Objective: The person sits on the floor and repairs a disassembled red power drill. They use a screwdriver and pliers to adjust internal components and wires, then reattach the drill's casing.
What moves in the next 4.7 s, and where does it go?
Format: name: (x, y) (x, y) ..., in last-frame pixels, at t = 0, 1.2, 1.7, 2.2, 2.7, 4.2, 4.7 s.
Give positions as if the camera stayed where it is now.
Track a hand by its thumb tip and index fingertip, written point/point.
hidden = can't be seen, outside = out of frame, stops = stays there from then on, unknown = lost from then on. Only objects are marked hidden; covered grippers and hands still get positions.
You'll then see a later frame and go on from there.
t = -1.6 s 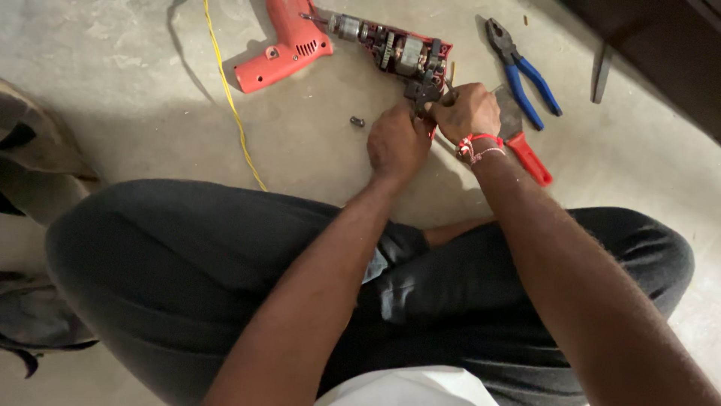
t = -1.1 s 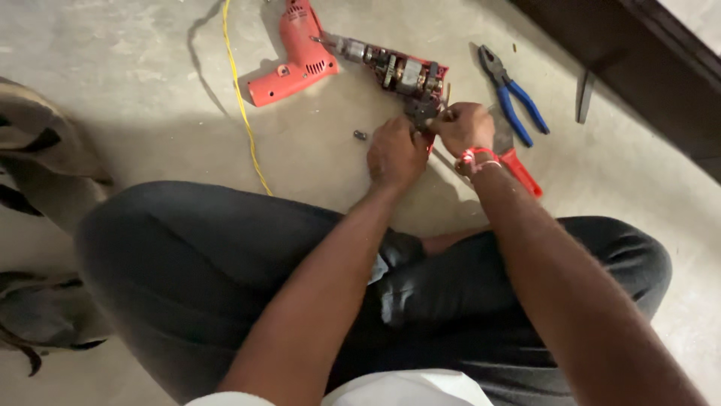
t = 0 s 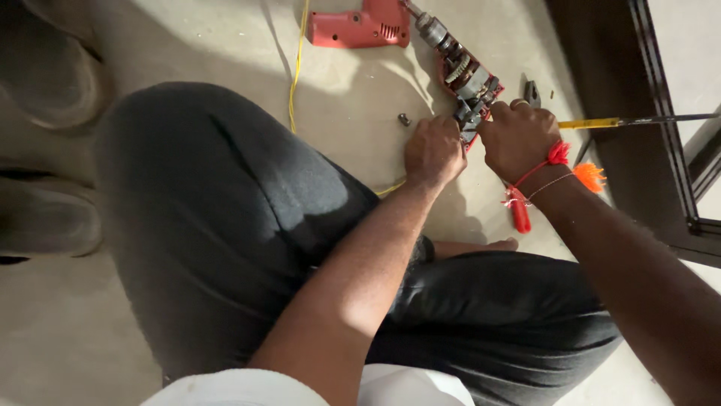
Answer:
yellow-handled screwdriver: (588, 123) (581, 138) (504, 147) (577, 169) (538, 137) (514, 134) (504, 134)
right hand: (494, 137)/(491, 137) (480, 134)/(486, 136) (508, 166)/(512, 160) (601, 185)/(581, 167) (578, 157)/(552, 144) (541, 154)/(551, 151) (529, 160)/(546, 163)

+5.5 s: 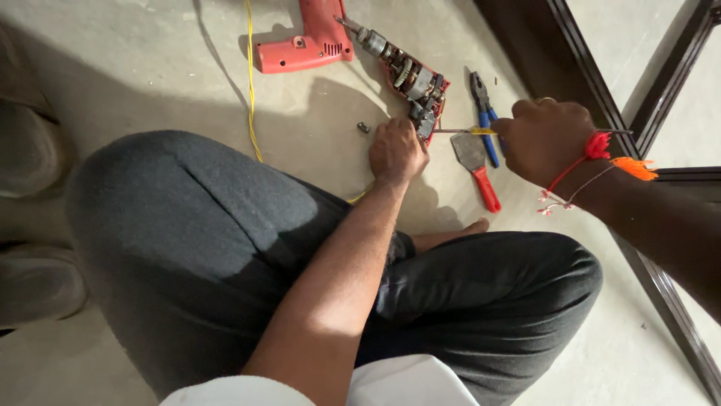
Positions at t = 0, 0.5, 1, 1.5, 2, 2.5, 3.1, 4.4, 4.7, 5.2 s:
yellow-handled screwdriver: (489, 132) (475, 129) (463, 131) (466, 137) (462, 137) (448, 136) (486, 136) (528, 114) (533, 94) (458, 137)
left hand: (417, 138)/(408, 132) (417, 137)/(407, 132) (416, 135)/(408, 131) (427, 119)/(402, 112) (419, 114)/(400, 117) (418, 116)/(401, 117) (419, 116)/(400, 118) (419, 117)/(401, 120) (418, 116)/(400, 118) (415, 117)/(396, 125)
right hand: (510, 140)/(498, 133) (499, 148)/(494, 132) (487, 147)/(493, 134) (487, 154)/(493, 150) (473, 159)/(489, 158) (473, 157)/(481, 157) (502, 152)/(502, 145) (462, 161)/(472, 151) (450, 160)/(462, 156) (456, 149)/(465, 157)

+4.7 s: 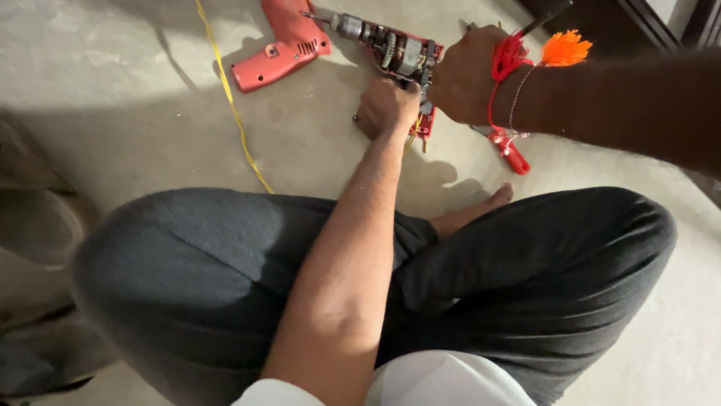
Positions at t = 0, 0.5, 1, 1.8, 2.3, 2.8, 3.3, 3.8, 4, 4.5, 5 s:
yellow-handled screwdriver: (534, 24) (462, 95) (553, 154) stops
left hand: (416, 83)/(399, 91) (414, 85)/(397, 99) (410, 94)/(400, 103) (423, 121)/(400, 112) (417, 124)/(408, 117) (416, 118)/(408, 114) (404, 122)/(395, 113) (364, 122)/(368, 103) (359, 122)/(362, 117) (425, 127)/(430, 118) (423, 130)/(425, 121)
right hand: (458, 124)/(471, 115) (465, 109)/(478, 113) (555, 124)/(568, 128) (423, 124)/(427, 135) (428, 113)/(425, 130) (422, 123)/(422, 133) (420, 119)/(422, 137) (434, 115)/(430, 134) (431, 121)/(431, 133) (424, 126)/(430, 137) (424, 136)/(426, 135)

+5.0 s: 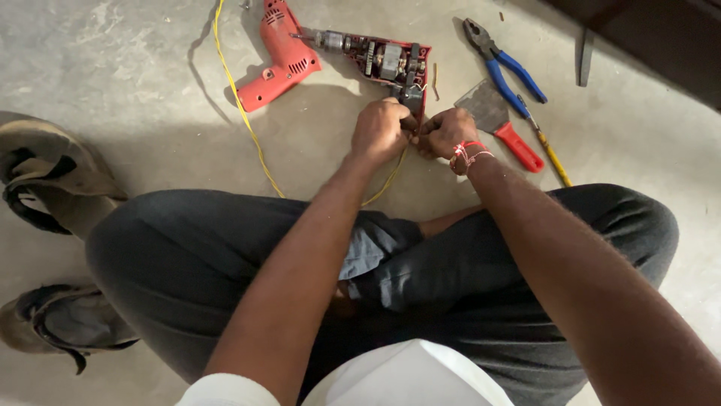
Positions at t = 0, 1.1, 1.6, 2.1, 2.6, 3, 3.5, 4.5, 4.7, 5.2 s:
yellow-handled screwdriver: (549, 149) (549, 149) (549, 149) (532, 93) (504, 92) (492, 86) (477, 102) (460, 79) (490, 97) (495, 94)
left hand: (409, 134)/(411, 126) (414, 138)/(407, 128) (410, 134)/(415, 125) (407, 132)/(411, 122) (402, 129)/(410, 125) (402, 132)/(409, 123) (408, 129)/(412, 123) (412, 118)/(411, 117) (407, 127)/(415, 121) (411, 125)/(413, 117)
right hand: (416, 139)/(420, 138) (423, 129)/(424, 137) (543, 120)/(559, 112) (534, 105)/(529, 95) (448, 124)/(450, 124) (435, 121)/(442, 117) (432, 138)/(443, 131) (416, 131)/(423, 127) (437, 134)/(442, 133) (442, 135)/(449, 127)

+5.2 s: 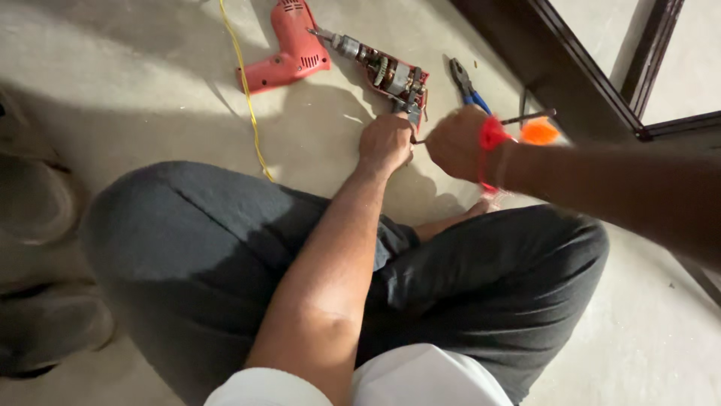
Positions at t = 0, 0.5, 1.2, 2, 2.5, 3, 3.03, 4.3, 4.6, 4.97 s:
yellow-handled screwdriver: (505, 122) (440, 147) (432, 145) (437, 139) (503, 137) (518, 127) (518, 127) (503, 123) (504, 113) (506, 115)
left hand: (403, 140)/(405, 133) (406, 139)/(413, 136) (402, 140)/(411, 137) (404, 133)/(397, 129) (400, 130)/(395, 129) (420, 127)/(402, 122) (419, 127)/(402, 123) (404, 127)/(401, 123) (410, 123)/(395, 124) (403, 134)/(396, 126)
right hand: (446, 151)/(451, 145) (457, 158)/(470, 160) (453, 143)/(467, 144) (462, 143)/(467, 144) (462, 158)/(466, 156) (471, 145)/(476, 143) (474, 145)/(478, 145) (458, 144)/(465, 144) (451, 132)/(455, 128) (441, 146)/(446, 142)

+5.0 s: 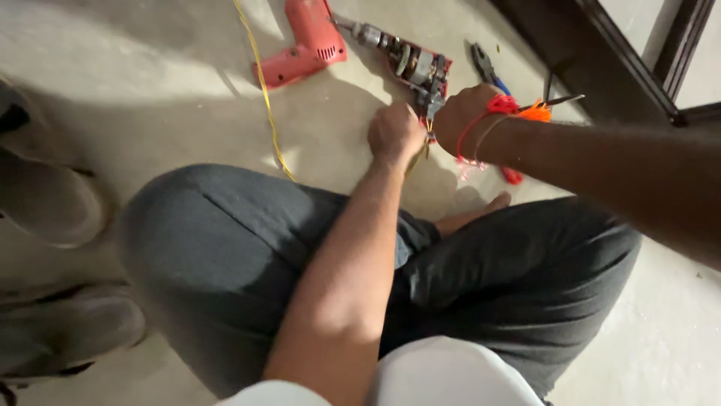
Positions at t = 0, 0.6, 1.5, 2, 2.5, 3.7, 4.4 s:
yellow-handled screwdriver: (530, 107) (502, 124) (515, 110) (510, 107) (508, 114) (494, 113) (515, 160)
red drill casing half: (310, 50) (310, 50) (310, 50) (310, 50) (310, 50) (310, 50) (343, 43)
open drill body with motor: (417, 67) (415, 71) (421, 64) (420, 71) (419, 77) (393, 79) (393, 79)
left hand: (418, 127)/(411, 119) (430, 132)/(432, 131) (435, 131)/(425, 133) (430, 126)/(423, 131) (427, 136)/(424, 137) (397, 103)/(397, 98) (327, 80)/(304, 74)
right hand: (459, 140)/(464, 136) (475, 145)/(484, 145) (473, 141)/(480, 133) (473, 148)/(480, 146) (481, 139)/(488, 140) (496, 117)/(499, 122) (500, 121)/(500, 115)

